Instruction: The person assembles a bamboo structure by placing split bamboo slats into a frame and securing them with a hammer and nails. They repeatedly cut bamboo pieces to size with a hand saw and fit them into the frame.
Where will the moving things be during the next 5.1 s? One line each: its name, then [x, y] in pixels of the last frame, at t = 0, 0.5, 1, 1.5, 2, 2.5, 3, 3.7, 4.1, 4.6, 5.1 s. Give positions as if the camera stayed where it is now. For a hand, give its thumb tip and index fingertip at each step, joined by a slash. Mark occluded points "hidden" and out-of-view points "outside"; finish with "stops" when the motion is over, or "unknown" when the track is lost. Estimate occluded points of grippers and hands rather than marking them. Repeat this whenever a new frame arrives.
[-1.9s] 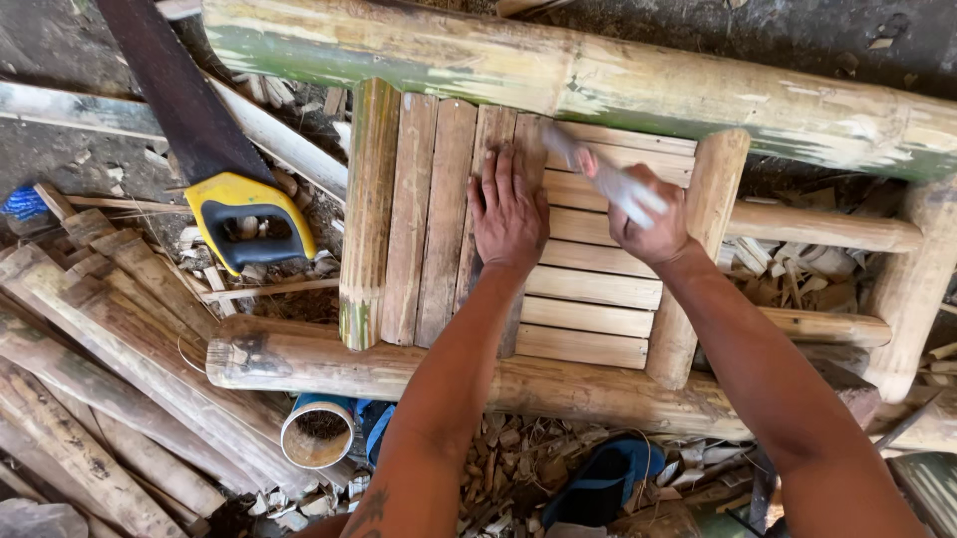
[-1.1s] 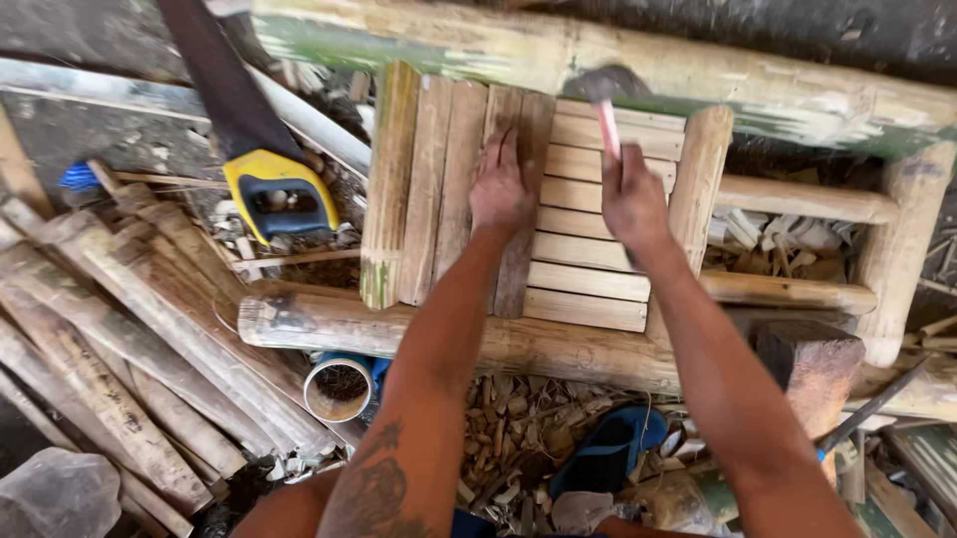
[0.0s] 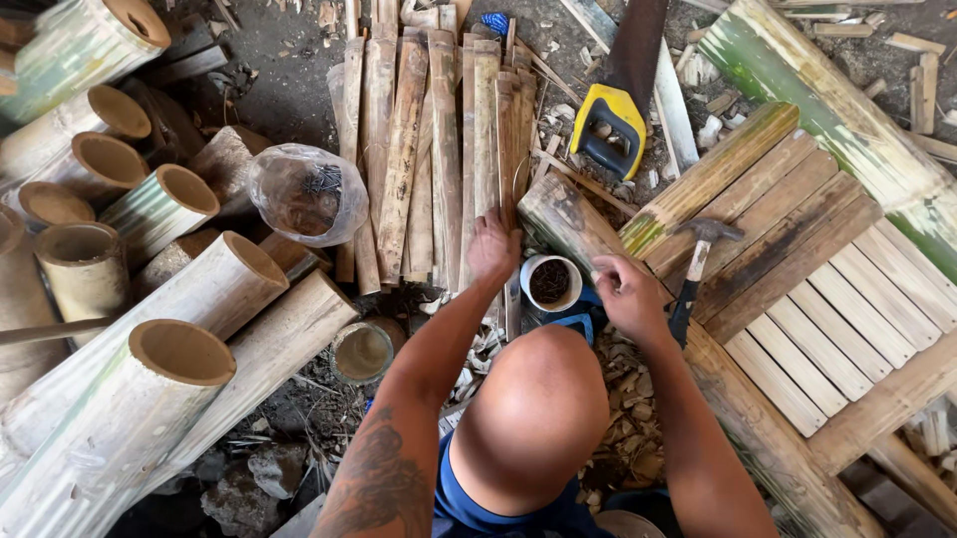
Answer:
bamboo slat with dark spot: [487, 179] [518, 152] [861, 150] [837, 343] [830, 338] [826, 335] [822, 328] [854, 332] [923, 475] [912, 537] outside
left hand: [515, 231]/[493, 215] [511, 171]/[509, 166] [762, 189]/[798, 146] [800, 346]/[809, 375] [794, 340]/[798, 372] [776, 348]/[801, 370] [760, 372]/[780, 361] [793, 399]/[797, 375] outside/[951, 503] outside outside
right hand: [600, 273]/[600, 256] [621, 278]/[622, 259] [850, 336]/[881, 315] [760, 416]/[802, 404] [744, 405]/[782, 397] [752, 394]/[778, 387] [823, 394]/[826, 386] outside outside outside outside

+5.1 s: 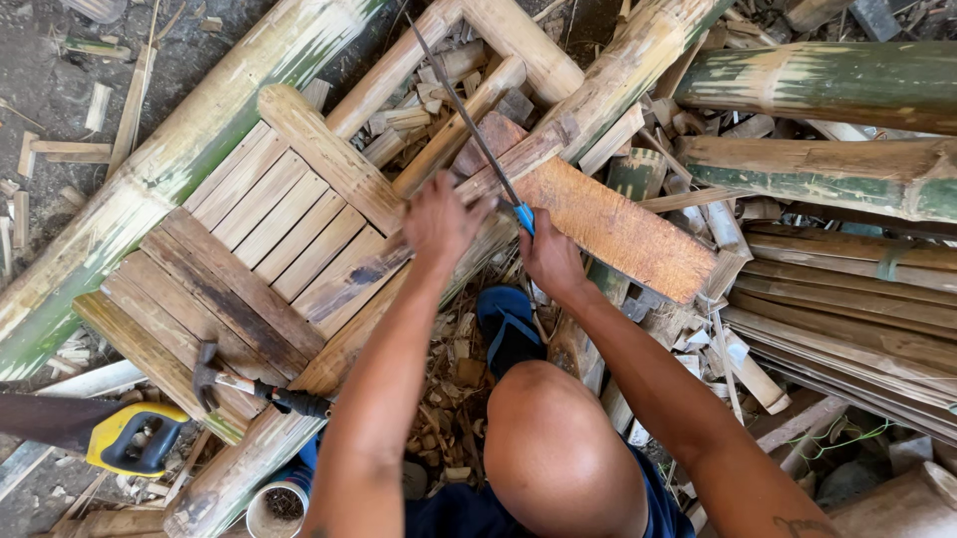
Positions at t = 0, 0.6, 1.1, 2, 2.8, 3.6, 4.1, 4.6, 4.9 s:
machete with blue handle: [481, 146] [565, 140] [605, 117] [535, 164] [559, 130] [545, 182] stops
bamboo slat with dark spot: [426, 227] [540, 189] [578, 151] [528, 212] [501, 242] [317, 186] [262, 255] stops
left hand: [485, 204]/[442, 188] [499, 258]/[494, 235] [487, 263]/[484, 237] [495, 268]/[488, 266] [500, 261]/[498, 274] [315, 238]/[305, 216] [276, 333]/[246, 300] [289, 358]/[241, 317] [283, 350]/[244, 312]
right hand: [521, 233]/[533, 214] [567, 208]/[583, 198] [571, 204]/[591, 190] [554, 214]/[574, 200] [556, 211]/[574, 203] [360, 253]/[347, 233] [280, 301]/[273, 285] [286, 320]/[269, 289] [287, 321]/[269, 290]

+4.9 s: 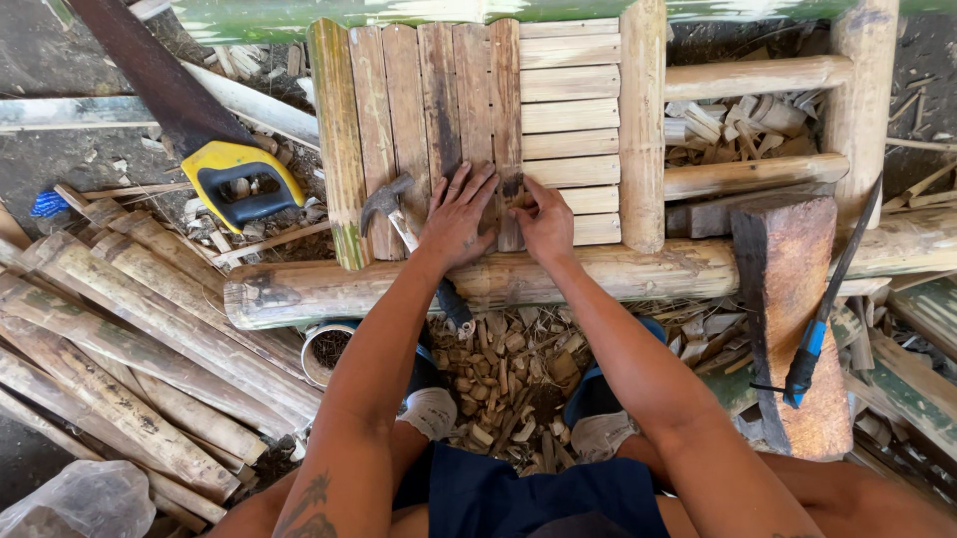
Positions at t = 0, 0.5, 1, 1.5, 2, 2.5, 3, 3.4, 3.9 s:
claw hammer: [410, 239] [410, 239] [410, 239] [405, 250] [389, 278] [479, 261] [596, 281] [574, 286] [569, 269]
left hand: [494, 235]/[494, 175] [499, 240]/[494, 178] [499, 240]/[494, 181] [349, 257]/[351, 242] [354, 332]/[354, 334] [318, 284]/[329, 272] [505, 245]/[516, 227] [514, 248]/[520, 229] [516, 252]/[509, 242]
right hand: [513, 213]/[526, 175] [514, 214]/[525, 178] [516, 214]/[526, 180] [406, 268]/[417, 242] [392, 301]/[394, 272] [475, 286]/[484, 257] [594, 302]/[595, 281] [581, 311]/[579, 254] [583, 303]/[576, 248]

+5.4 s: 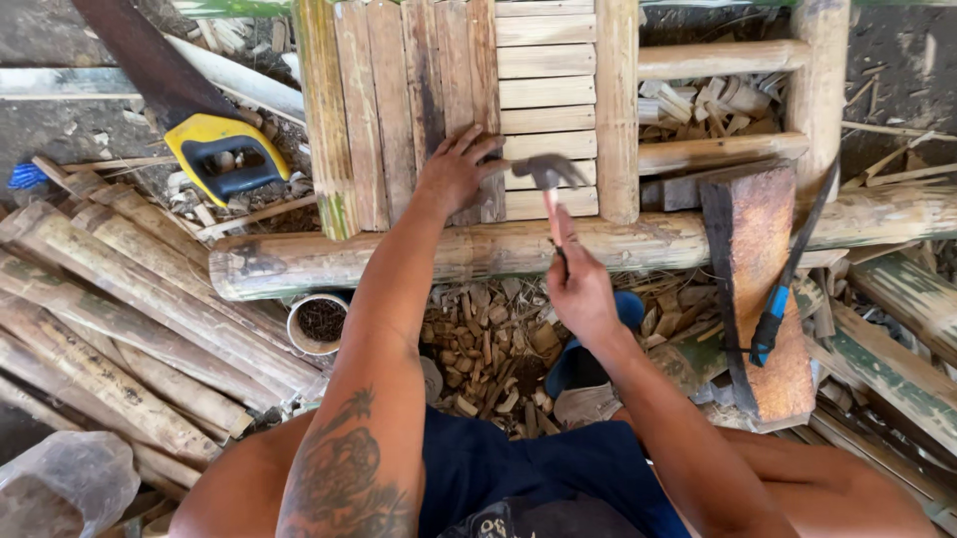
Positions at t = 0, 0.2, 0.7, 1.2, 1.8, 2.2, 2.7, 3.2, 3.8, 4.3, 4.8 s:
claw hammer: [555, 221] [542, 222] [552, 212] [535, 235] [528, 242] [411, 267] [384, 277] [445, 229] [533, 78] [531, 68] [518, 17]
left hand: [483, 192]/[510, 159] [484, 194]/[510, 159] [488, 200]/[507, 161] [480, 198]/[508, 159] [459, 186]/[505, 160] [331, 265]/[329, 264] [328, 309]/[327, 311] [346, 273]/[346, 262] [454, 61]/[451, 48] [477, 13]/[474, 5] [477, 16]/[474, 14]
right hand: [558, 259]/[556, 206] [554, 258]/[548, 205] [554, 256]/[552, 207] [545, 272]/[537, 222] [538, 280]/[532, 234] [434, 288]/[427, 240] [404, 295]/[398, 257] [454, 247]/[450, 207] [531, 106]/[541, 62] [538, 103]/[542, 62] [528, 72]/[524, 11]

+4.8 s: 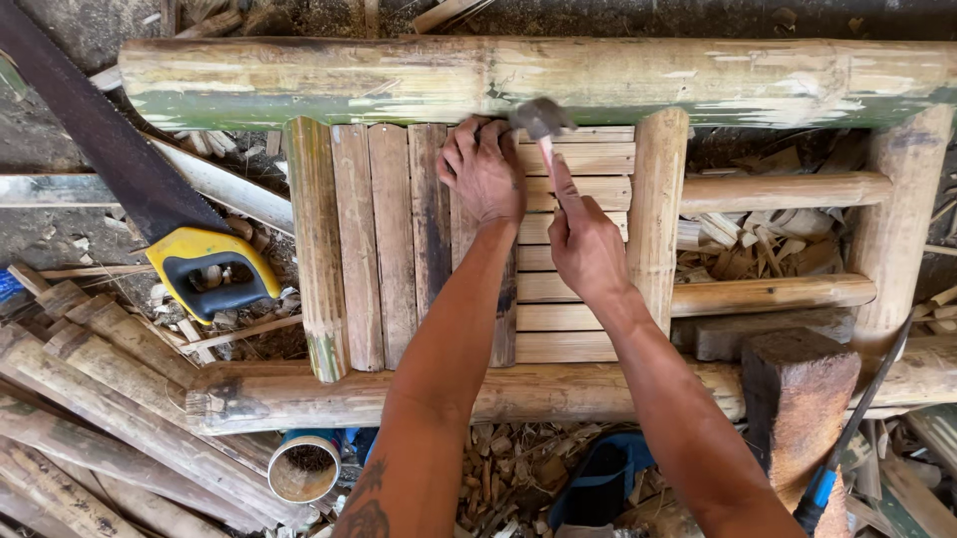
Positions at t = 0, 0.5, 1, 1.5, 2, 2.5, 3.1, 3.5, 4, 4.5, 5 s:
claw hammer: [556, 179] [573, 214] [584, 202] [550, 193] [577, 179] [483, 306] [424, 321] stops
pale bamboo slat: hidden hidden hidden hidden hidden hidden [102, 509] [102, 509] [137, 451] [77, 448] [370, 451]
left hand: [508, 138]/[505, 132] [523, 216]/[484, 179] [520, 213]/[486, 176] [520, 214]/[488, 177] [524, 215]/[493, 176] [406, 269]/[406, 247] [171, 452]/[172, 443] [196, 493]/[167, 516] [208, 438]/[201, 440] [140, 460]/[129, 455] [371, 429]/[381, 369]
right hand: [564, 221]/[565, 161] [569, 230]/[584, 179] [579, 239]/[599, 189] [563, 228]/[576, 172] [568, 214]/[583, 162] [471, 331]/[480, 298] [298, 458]/[285, 435] [262, 514]/[241, 501] [266, 509]/[255, 491] [274, 523]/[258, 500] [547, 497]/[560, 478]

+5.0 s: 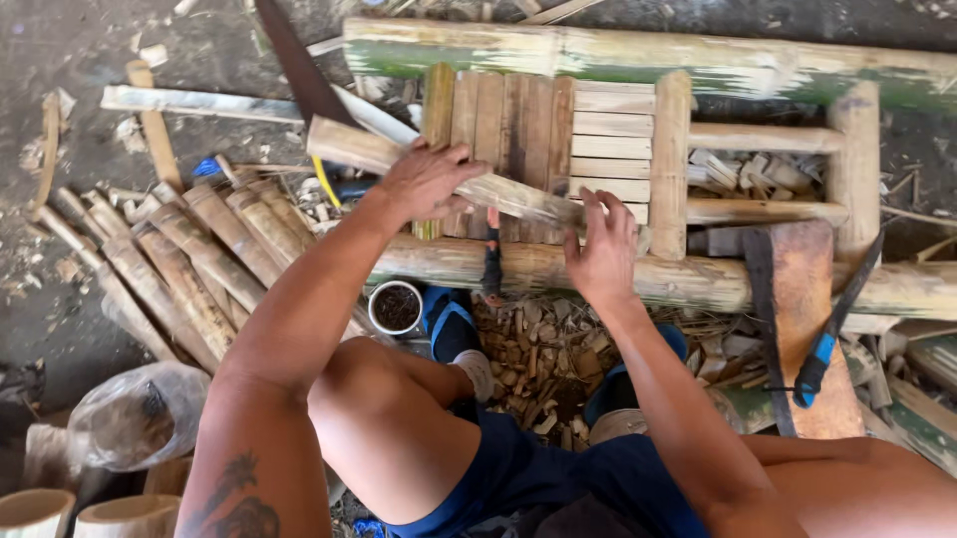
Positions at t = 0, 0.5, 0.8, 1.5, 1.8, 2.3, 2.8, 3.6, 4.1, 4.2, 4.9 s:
machete with blue handle: [834, 318] [834, 318] [834, 318] [834, 318] [834, 318] [834, 318] [834, 318] [834, 318] [834, 318] [834, 318] [858, 335]
pale bamboo slat: [471, 182] [315, 252] [258, 288] [258, 288] hidden hidden hidden hidden hidden hidden hidden
tan bamboo slat: [169, 287] [169, 287] [169, 287] [202, 244] [306, 112] [632, 136] [641, 126] [638, 127] [644, 103] [646, 99] [862, 179]
left hand: [462, 206]/[478, 161] [345, 276]/[309, 281] [301, 305]/[267, 307] [295, 253]/[291, 244] [371, 181]/[349, 144] [580, 211]/[605, 221] [582, 213]/[601, 230] [586, 249]/[597, 229] [582, 251]/[587, 227] [585, 251]/[587, 225] [730, 244]/[713, 222]
right hand: [574, 228]/[584, 189] [387, 279]/[375, 268] [355, 290]/[342, 281] [364, 277]/[351, 264] [453, 219]/[447, 192] [602, 283]/[616, 251] [583, 282]/[603, 258] [622, 239]/[620, 234] [619, 215]/[615, 212] [622, 212]/[618, 209] [821, 359]/[856, 351]

